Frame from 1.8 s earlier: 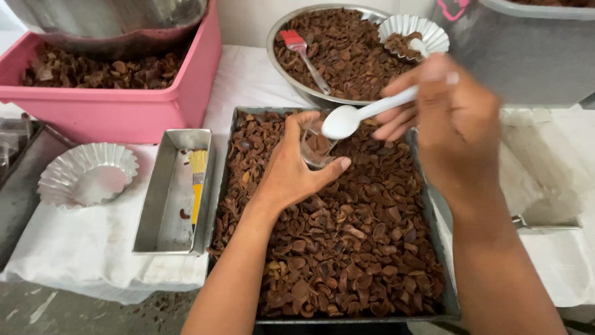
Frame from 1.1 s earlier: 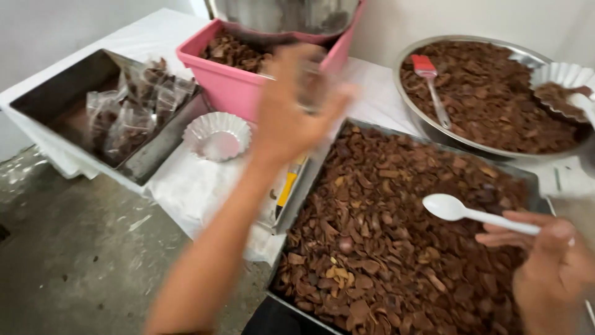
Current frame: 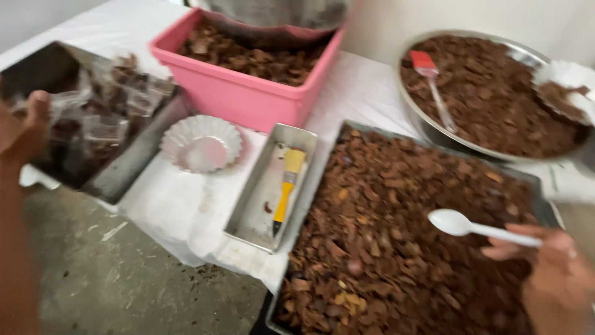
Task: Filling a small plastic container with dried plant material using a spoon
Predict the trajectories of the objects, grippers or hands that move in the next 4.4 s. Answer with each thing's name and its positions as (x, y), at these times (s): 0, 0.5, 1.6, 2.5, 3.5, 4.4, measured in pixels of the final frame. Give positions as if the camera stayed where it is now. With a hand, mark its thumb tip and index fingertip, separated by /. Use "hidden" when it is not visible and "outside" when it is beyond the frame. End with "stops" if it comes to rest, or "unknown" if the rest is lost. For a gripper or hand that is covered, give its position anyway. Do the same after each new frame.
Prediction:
white plastic spoon: (488, 231) (440, 246) (458, 250) (470, 234) (479, 250) (487, 264)
small clear plastic bag: hidden hidden outside (565, 140) (446, 196) (444, 216)
right hand: (558, 237)/(513, 232) (452, 251)/(444, 245) (452, 243)/(451, 252) (483, 232)/(463, 234) (477, 241)/(468, 241) (480, 243)/(471, 240)

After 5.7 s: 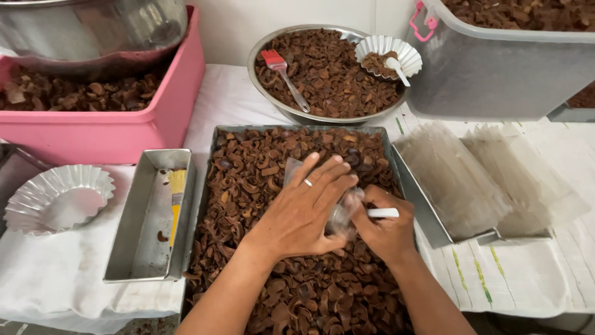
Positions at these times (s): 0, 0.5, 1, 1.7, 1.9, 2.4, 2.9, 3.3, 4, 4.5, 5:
white plastic spoon: (364, 214) (360, 215) (373, 179) (386, 199) (358, 216) (324, 211) (318, 211) (345, 195) (362, 148) (353, 193) (324, 205)
small clear plastic bag: (327, 198) (326, 200) (297, 173) (282, 156) (288, 160) (286, 161) (280, 158) (271, 158) (294, 168) (274, 159) (271, 159)
left hand: (348, 235)/(356, 178) (350, 232)/(343, 175) (322, 194)/(300, 149) (305, 166)/(273, 137) (303, 170)/(276, 139) (302, 171)/(276, 138) (302, 171)/(274, 138) (300, 170)/(268, 136) (328, 195)/(289, 143) (307, 169)/(268, 137) (303, 168)/(266, 135)
right hand: (352, 198)/(355, 207) (360, 206)/(353, 205) (412, 175)/(373, 169) (405, 167)/(392, 183) (372, 180)/(365, 199) (345, 188)/(332, 201) (342, 191)/(328, 199) (377, 172)/(358, 181) (390, 138)/(369, 141) (375, 165)/(358, 181) (347, 174)/(329, 193)

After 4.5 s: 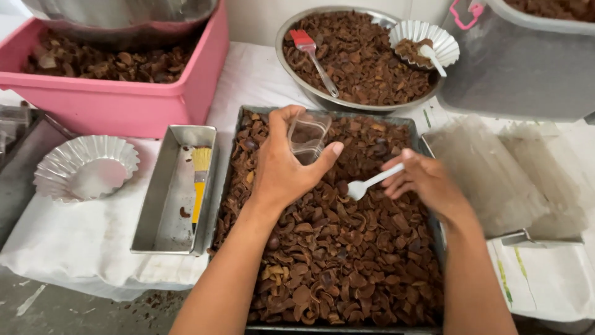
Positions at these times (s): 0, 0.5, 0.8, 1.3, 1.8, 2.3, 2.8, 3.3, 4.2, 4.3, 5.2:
white plastic spoon: (377, 179) (346, 189) (345, 186) (398, 149) (397, 114) (373, 182) (346, 198) (355, 186) (407, 127) (421, 130) (344, 193)
small clear plastic bag: (308, 137) (304, 137) (299, 134) (316, 142) (327, 152) (306, 144) (306, 145) (302, 144) (335, 153) (334, 154) (310, 142)
left hand: (342, 149)/(302, 114) (338, 147)/(300, 112) (333, 143)/(294, 110) (348, 161)/(315, 122) (360, 177)/(322, 127) (330, 148)/(309, 128) (333, 150)/(305, 122) (333, 152)/(303, 120) (366, 183)/(330, 124) (364, 177)/(331, 125) (331, 145)/(311, 122)
right hand: (405, 152)/(383, 168) (373, 160)/(351, 178) (380, 158)/(357, 173) (448, 121)/(413, 138) (466, 75)/(414, 105) (403, 141)/(381, 165) (369, 158)/(350, 185) (386, 149)/(362, 171) (485, 104)/(435, 120) (512, 106)/(453, 121) (365, 157)/(348, 181)

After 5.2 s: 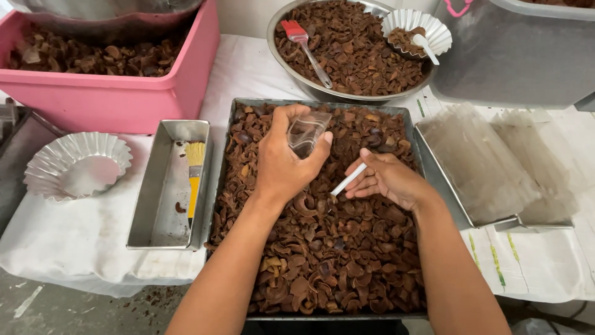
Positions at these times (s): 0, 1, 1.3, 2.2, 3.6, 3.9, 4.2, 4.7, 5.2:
white plastic spoon: (342, 185) (403, 143) (420, 102) (411, 103) (353, 201) (350, 203) (355, 195) (415, 115) (400, 102)
small clear plastic bag: (307, 134) (329, 145) (335, 148) (335, 146) (319, 134) (319, 134) (314, 131) (335, 146) (334, 146)
left hand: (328, 137)/(307, 114) (360, 170)/(331, 115) (364, 176)/(336, 118) (364, 171)/(332, 115) (353, 149)/(314, 106) (353, 150)/(316, 105) (351, 151)/(313, 105) (366, 173)/(334, 118) (365, 168)/(331, 114)
right hand: (363, 149)/(346, 174) (452, 104)/(429, 122) (484, 43)/(439, 83) (450, 65)/(417, 96) (374, 160)/(357, 189) (372, 162)/(353, 189) (391, 154)/(366, 177) (481, 55)/(435, 94) (445, 59)/(409, 94)

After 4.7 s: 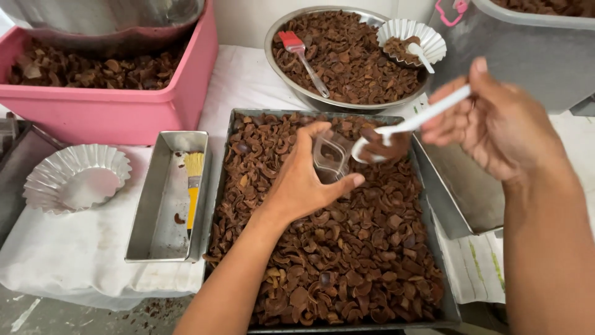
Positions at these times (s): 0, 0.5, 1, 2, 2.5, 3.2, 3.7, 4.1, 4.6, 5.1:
white plastic spoon: (409, 125) (393, 115) (365, 133) (348, 176) (358, 166) (394, 117) (375, 144) (384, 158) (377, 168) (377, 169)
small clear plastic bag: (331, 156) (330, 157) (330, 161) (306, 147) (310, 150) (330, 157) (326, 160) (284, 129) outside outside
left hand: (362, 183)/(329, 128) (361, 179)/(326, 124) (352, 177)/(327, 133) (333, 154)/(302, 123) (346, 169)/(309, 121) (362, 185)/(326, 127) (358, 181)/(326, 130) (319, 137)/(277, 101) outside outside
right hand: (471, 66)/(427, 104) (434, 74)/(401, 106) (399, 103)/(375, 124) (379, 149)/(353, 167) (403, 140)/(372, 154) (458, 84)/(407, 108) (433, 139)/(398, 135) (440, 157)/(402, 154) (424, 158)/(393, 161) (420, 155)/(393, 162)

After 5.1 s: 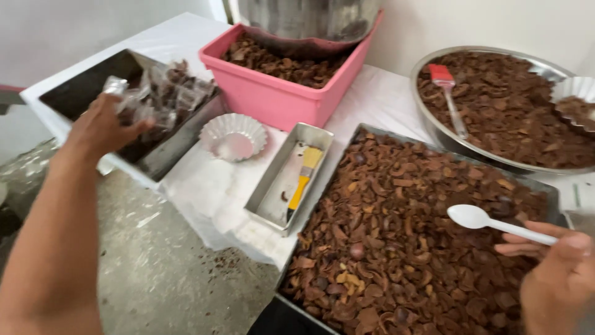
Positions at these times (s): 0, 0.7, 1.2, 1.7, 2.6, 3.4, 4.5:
white plastic spoon: (504, 226) (493, 228) (495, 227) (496, 227) (513, 232) (499, 230) (559, 229)
small clear plastic bag: hidden hidden outside (492, 216) (495, 243) (472, 236) (449, 203)
left hand: (154, 124)/(120, 102) (289, 129)/(284, 88) outside (513, 179)/(541, 181) (491, 283)/(513, 199) (477, 266)/(496, 204) (466, 227)/(473, 182)
right hand: (577, 231)/(529, 227) (541, 235)/(503, 226) (471, 242)/(465, 246) (519, 222)/(494, 219) (462, 279)/(515, 207) (441, 283)/(488, 241) (572, 247)/(586, 233)

